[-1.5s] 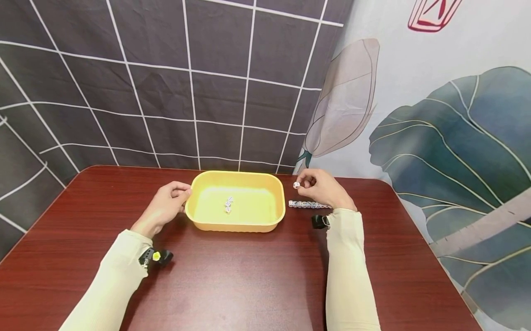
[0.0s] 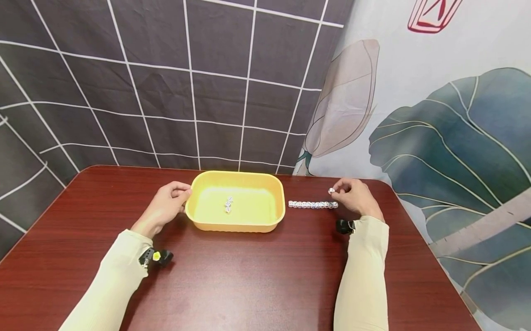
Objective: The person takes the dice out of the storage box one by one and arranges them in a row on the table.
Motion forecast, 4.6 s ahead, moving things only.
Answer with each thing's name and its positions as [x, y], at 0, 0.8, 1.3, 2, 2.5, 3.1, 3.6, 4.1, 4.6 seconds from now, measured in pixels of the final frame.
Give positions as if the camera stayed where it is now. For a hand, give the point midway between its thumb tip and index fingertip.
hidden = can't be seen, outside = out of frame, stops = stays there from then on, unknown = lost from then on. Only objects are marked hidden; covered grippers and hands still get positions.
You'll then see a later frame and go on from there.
small white die: [331, 191] [343, 200] [340, 205] stops
right hand: [338, 194] [348, 204] [346, 209] [343, 203] [335, 193] [320, 180] [305, 179] [292, 179] [282, 181]

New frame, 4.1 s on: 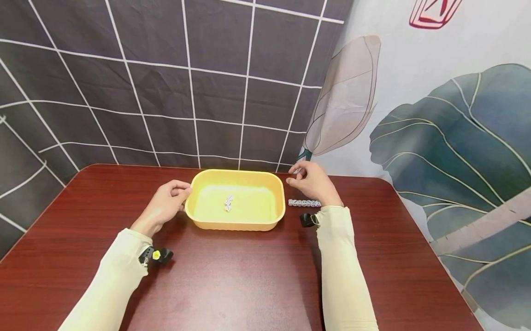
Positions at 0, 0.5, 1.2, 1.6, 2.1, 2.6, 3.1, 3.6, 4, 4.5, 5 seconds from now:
small white die: [230, 199] [230, 199] [230, 199] [230, 199] [230, 199] [230, 199] [240, 204] [243, 204] [243, 202] [246, 197] [254, 192]
right hand: [292, 178] [282, 179] [270, 184] [262, 186] [246, 194] [235, 205] [242, 207] [247, 208] [247, 206] [252, 202] [259, 196]

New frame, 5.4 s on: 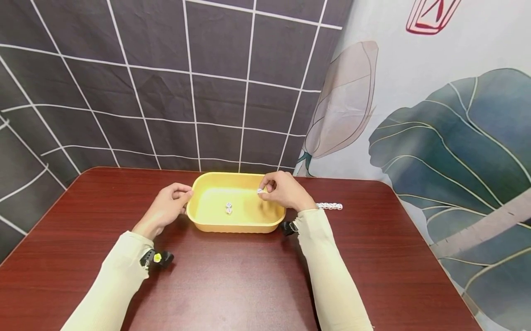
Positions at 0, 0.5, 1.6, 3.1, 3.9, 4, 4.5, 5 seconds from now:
small white die: [260, 191] [269, 190] [287, 186] [304, 184] [313, 184] [313, 184] [316, 183] [323, 186]
right hand: [265, 195] [273, 193] [291, 190] [308, 188] [317, 188] [318, 188] [321, 187] [327, 190]

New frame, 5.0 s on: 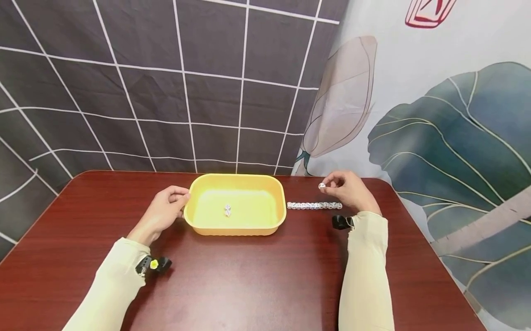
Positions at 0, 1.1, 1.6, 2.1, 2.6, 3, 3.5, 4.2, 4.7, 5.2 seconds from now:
small white die: [322, 186] [342, 193] [344, 199] [344, 204] stops
right hand: [326, 189] [347, 197] [351, 201] [350, 206] [348, 207] [349, 203] [337, 188] [313, 173] [288, 175] [260, 185]

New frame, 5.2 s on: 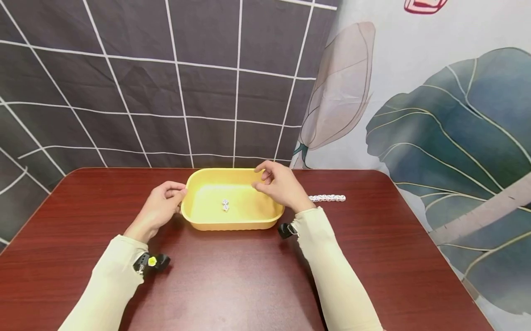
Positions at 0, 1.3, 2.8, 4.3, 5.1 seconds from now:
small white die: [225, 202] [229, 206] [243, 196] [280, 181] [300, 178]
right hand: [258, 179] [233, 210] [248, 200] [285, 186] [306, 182]

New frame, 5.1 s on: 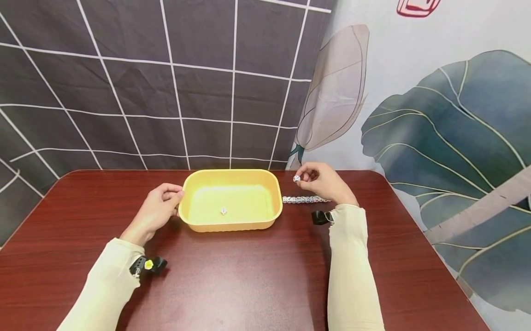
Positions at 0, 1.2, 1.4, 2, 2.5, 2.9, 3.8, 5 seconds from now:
small white die: [296, 178] [329, 181] [336, 184] [343, 194] stops
right hand: [302, 182] [336, 184] [341, 186] [349, 196] [347, 200] [348, 194] [322, 175] [265, 178]

